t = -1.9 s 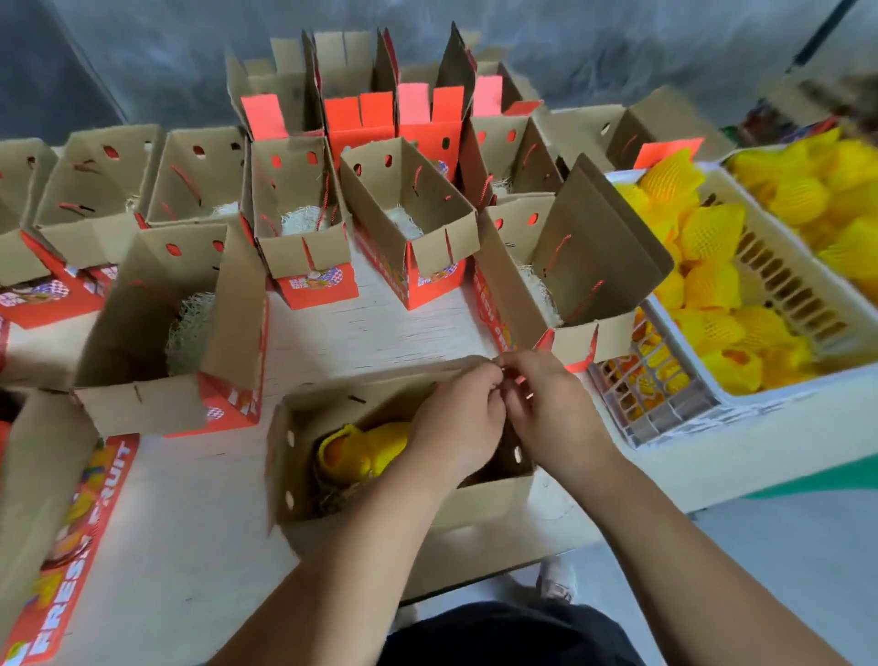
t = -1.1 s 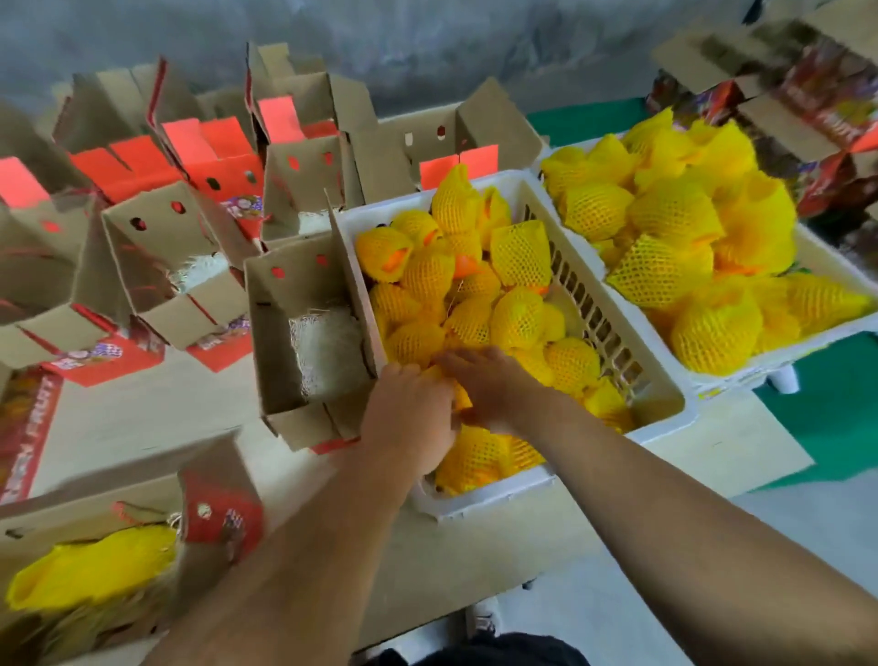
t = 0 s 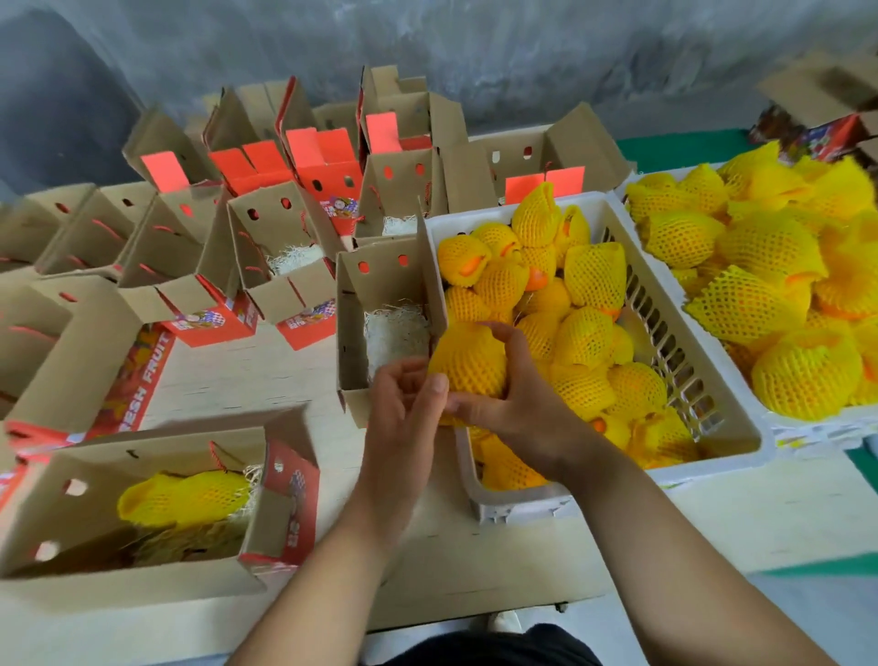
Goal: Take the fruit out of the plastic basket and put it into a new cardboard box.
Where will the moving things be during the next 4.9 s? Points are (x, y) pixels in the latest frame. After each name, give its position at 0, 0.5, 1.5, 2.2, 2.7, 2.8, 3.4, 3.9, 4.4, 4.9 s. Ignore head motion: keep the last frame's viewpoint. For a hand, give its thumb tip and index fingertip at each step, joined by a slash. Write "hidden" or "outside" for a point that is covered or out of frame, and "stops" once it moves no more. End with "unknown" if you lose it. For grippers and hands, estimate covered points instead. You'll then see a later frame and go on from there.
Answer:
orange in yellow foam net: (468, 363) (200, 421) (235, 498) (240, 495) (244, 493) (244, 493) hidden hidden hidden hidden
orange in yellow foam net: (586, 339) (586, 339) (586, 339) (586, 339) (586, 339) (586, 339) (573, 311) (533, 317) (522, 332) (520, 340)
left hand: (442, 382)/(437, 371) (172, 436)/(197, 412) (179, 537)/(204, 510) (212, 453)/(212, 464) (460, 391)/(477, 403) (518, 381)/(522, 396) (539, 363)/(516, 322) (539, 324)/(513, 290) (552, 355)/(509, 289) (545, 365)/(510, 301)
right hand: (440, 400)/(474, 327) (193, 448)/(224, 395) (241, 482)/(251, 461) (224, 452)/(208, 439) (478, 401)/(459, 384) (528, 388)/(515, 374) (551, 329)/(577, 300) (530, 329)/(534, 289) (549, 292)/(514, 302) (474, 272)/(502, 282)

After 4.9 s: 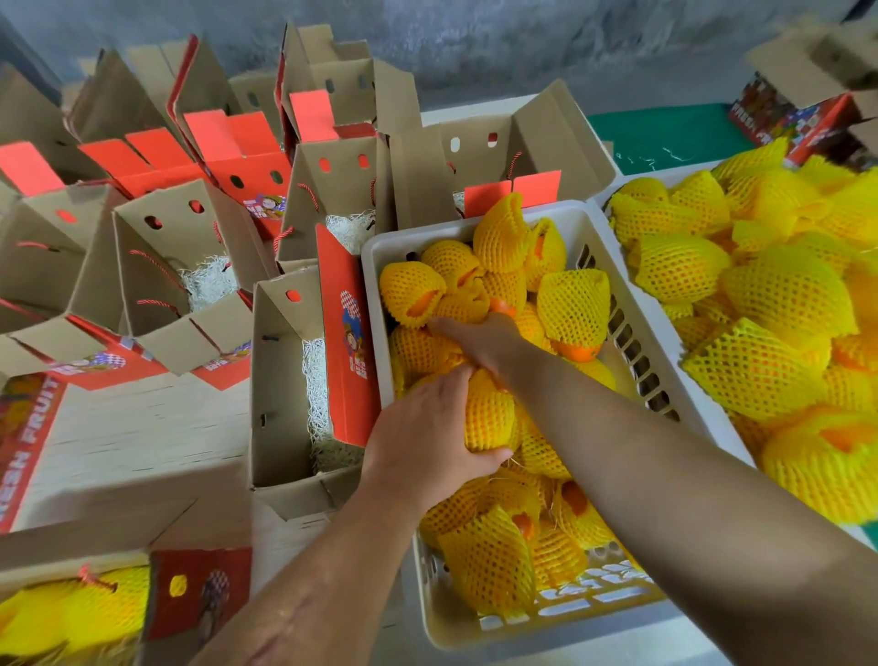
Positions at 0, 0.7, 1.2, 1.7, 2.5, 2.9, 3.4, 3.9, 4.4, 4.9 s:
orange in yellow foam net: (484, 409) (500, 451) (493, 432) (497, 433) outside outside outside outside stops
orange in yellow foam net: (464, 309) (522, 388) (531, 365) (533, 363) outside outside (77, 648) outside stops
left hand: (516, 447)/(471, 358) (522, 493)/(512, 407) (518, 469)/(502, 379) (514, 467)/(490, 395) outside outside/(7, 653) outside/(31, 648) outside/(10, 642) (403, 533)/(434, 527) (474, 465)/(472, 441)
right hand: (426, 315)/(463, 316) (534, 366)/(506, 411) (514, 385)/(533, 355) (539, 375)/(521, 358) outside outside outside/(51, 654) (5, 647)/(2, 622) (410, 553)/(386, 514) (532, 474)/(539, 403)

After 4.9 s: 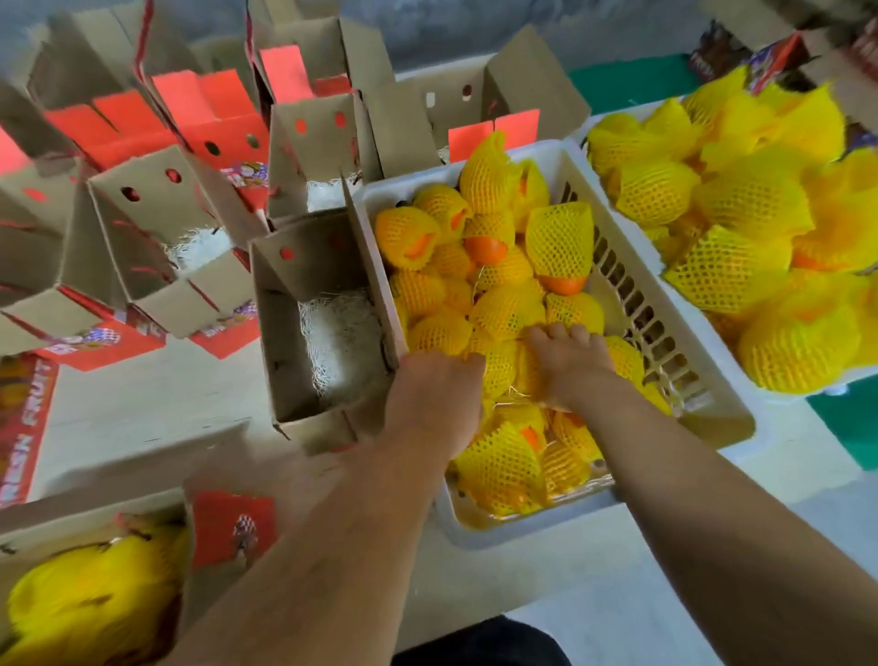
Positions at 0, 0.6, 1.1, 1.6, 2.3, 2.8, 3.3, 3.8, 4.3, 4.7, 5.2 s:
orange in yellow foam net: (491, 364) (497, 364) (500, 369) (505, 366) outside outside outside (27, 591) (24, 600) (11, 576) (32, 589)
orange in yellow foam net: (508, 312) (509, 310) (513, 321) (539, 318) (39, 571) (133, 585) (83, 604) (21, 629) stops
left hand: (481, 385)/(477, 366) (515, 394)/(487, 333) (514, 404)/(480, 335) (527, 403)/(487, 341) outside outside outside outside outside outside outside
right hand: (533, 398)/(534, 335) (517, 323)/(528, 283) (524, 351)/(528, 304) (516, 342)/(553, 308) (54, 614)/(85, 529) (118, 617)/(130, 614) outside (4, 587)/outside (40, 636)/(28, 556) outside outside

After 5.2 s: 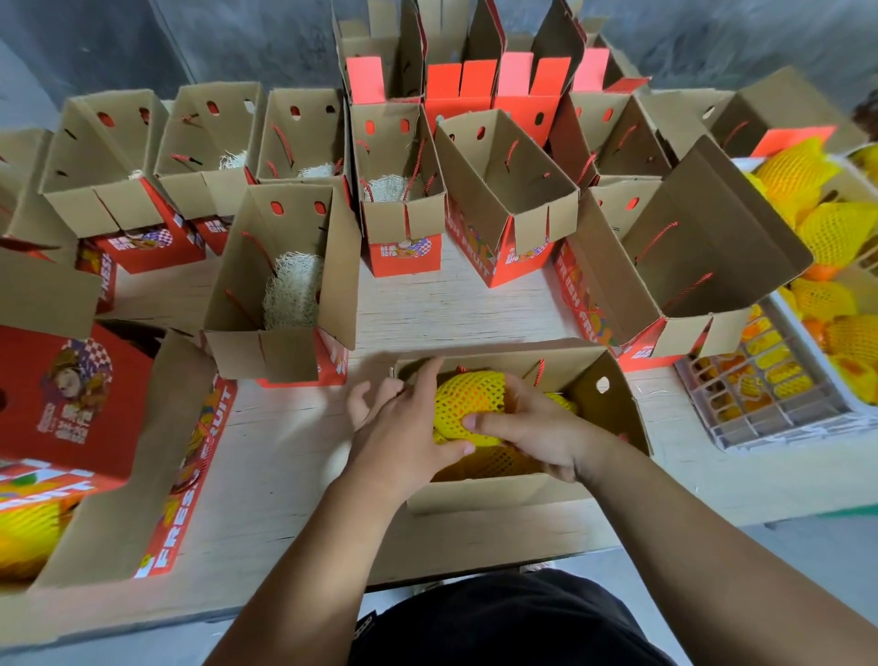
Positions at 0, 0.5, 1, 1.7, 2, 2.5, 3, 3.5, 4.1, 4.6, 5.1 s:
orange in yellow foam net: (471, 406) (446, 417) (433, 418) stops
orange in yellow foam net: hidden hidden hidden (866, 327) (833, 330) outside (859, 273) outside (449, 353) (504, 419) (506, 386)
orange in yellow foam net: hidden hidden hidden hidden outside outside (860, 364) outside (577, 361) (533, 401) hidden
left hand: (473, 438)/(441, 353) (421, 424)/(448, 393) (583, 415)/(589, 411) (840, 309)/(830, 310) (845, 298)/(845, 297) outside/(850, 249) (877, 296)/(842, 244) outside/(873, 255) (469, 352)/(440, 338) (520, 431)/(494, 390) (524, 413)/(494, 360)
right hand: (464, 420)/(465, 383) (427, 423)/(449, 393) (590, 386)/(572, 367) (862, 342)/(862, 316) (843, 346)/(841, 308) (866, 308)/outside (850, 397)/(795, 339) outside (552, 396)/(552, 337) (510, 405)/(500, 370) (524, 412)/(509, 390)

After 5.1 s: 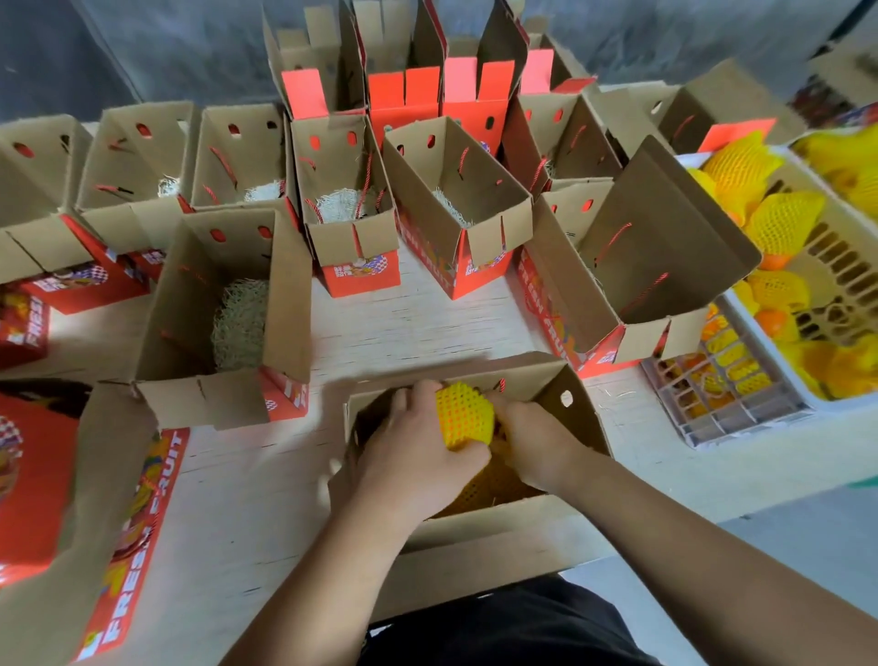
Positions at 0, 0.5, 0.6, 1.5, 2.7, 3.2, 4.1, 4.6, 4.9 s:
orange in yellow foam net: (462, 416) (461, 420) (456, 416) (467, 435) hidden hidden (479, 443) stops
orange in yellow foam net: hidden hidden hidden hidden (758, 290) (742, 292) (835, 270) stops
left hand: (482, 445)/(449, 388) (485, 423)/(447, 389) (479, 414)/(448, 390) (455, 440)/(464, 437) (757, 319)/(746, 318) (755, 310)/(735, 301) (778, 283)/(765, 286) (795, 279)/(761, 289) (774, 287)/(762, 287)
right hand: (488, 437)/(472, 413) (479, 468)/(453, 373) (481, 468)/(464, 365) (508, 448)/(494, 402) (728, 316)/(728, 290) (708, 322)/(715, 292) (804, 303)/(775, 254) (795, 302)/(776, 264) (803, 296)/(774, 260)

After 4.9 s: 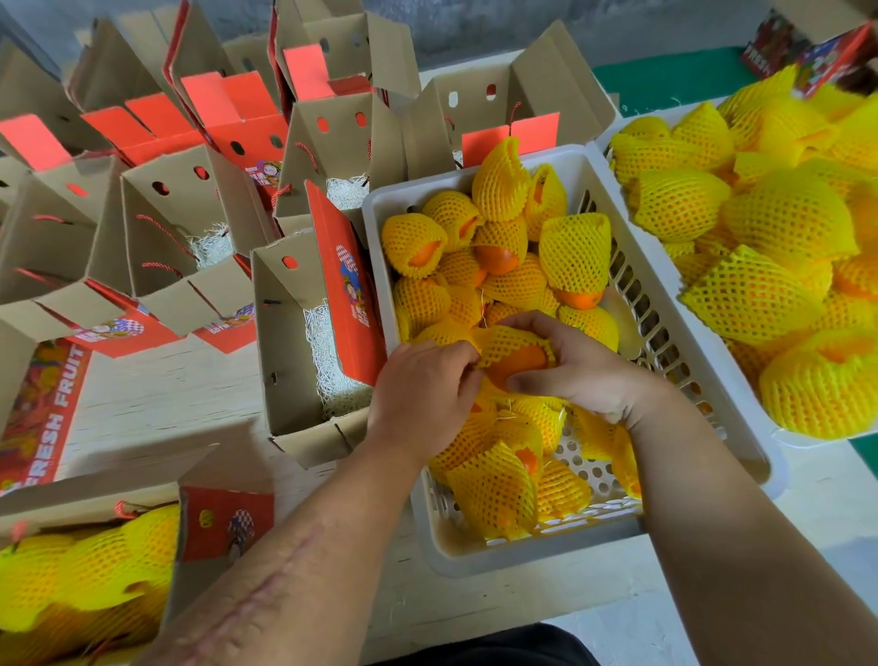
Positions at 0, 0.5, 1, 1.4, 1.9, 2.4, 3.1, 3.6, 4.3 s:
orange in yellow foam net: (512, 358) (506, 363) (499, 367) (500, 367) (424, 469) outside outside outside hidden
orange: (579, 291) (579, 291) (562, 282) (573, 284) (493, 373) (57, 505) (67, 536) outside outside
yellow foam net sleeve: (575, 253) (575, 253) (563, 255) (567, 258) (516, 340) (49, 474) (53, 519) outside outside
left hand: (481, 366)/(472, 365) (513, 401)/(479, 332) (509, 406)/(471, 343) (508, 408)/(468, 344) (475, 494)/(434, 397) outside outside/(60, 566) outside outside
right hand: (508, 381)/(498, 325) (511, 326)/(487, 325) (570, 283)/(564, 255) (576, 307)/(571, 265) (470, 419)/(511, 339) (62, 555)/(37, 487) (53, 580)/(45, 524) outside outside/(29, 552)

